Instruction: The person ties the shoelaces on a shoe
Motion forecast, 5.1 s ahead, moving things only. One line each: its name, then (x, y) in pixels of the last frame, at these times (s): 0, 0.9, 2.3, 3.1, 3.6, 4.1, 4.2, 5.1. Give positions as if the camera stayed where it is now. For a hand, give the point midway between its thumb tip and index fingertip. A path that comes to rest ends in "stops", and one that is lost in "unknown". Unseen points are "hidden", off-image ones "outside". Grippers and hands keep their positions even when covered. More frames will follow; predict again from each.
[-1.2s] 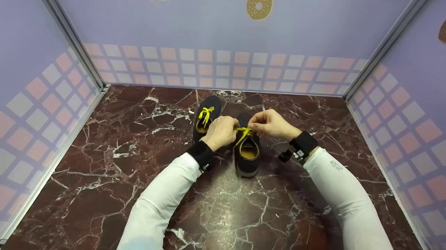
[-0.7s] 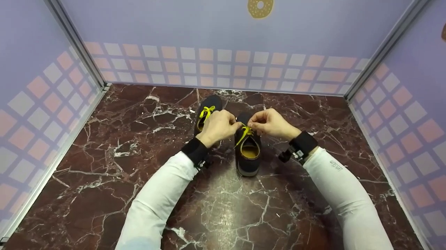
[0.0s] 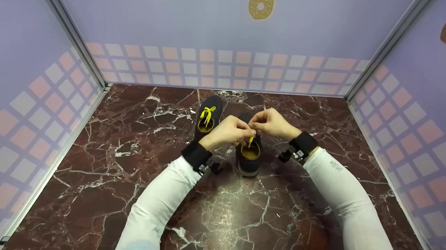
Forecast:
yellow shoelace: (251, 138) (252, 132) (251, 131) (249, 129) (249, 127) (248, 133) stops
left hand: (251, 133) (248, 128) stops
right hand: (247, 124) (249, 124) (252, 134) (250, 129) (246, 125) (244, 128) (246, 129) (248, 130)

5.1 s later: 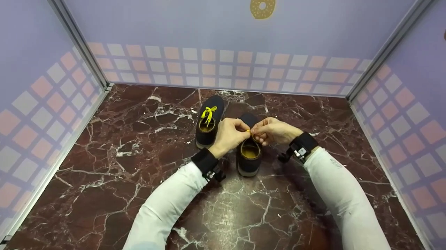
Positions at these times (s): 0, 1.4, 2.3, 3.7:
right hand: (249, 130) (254, 130) (257, 134) (255, 126)

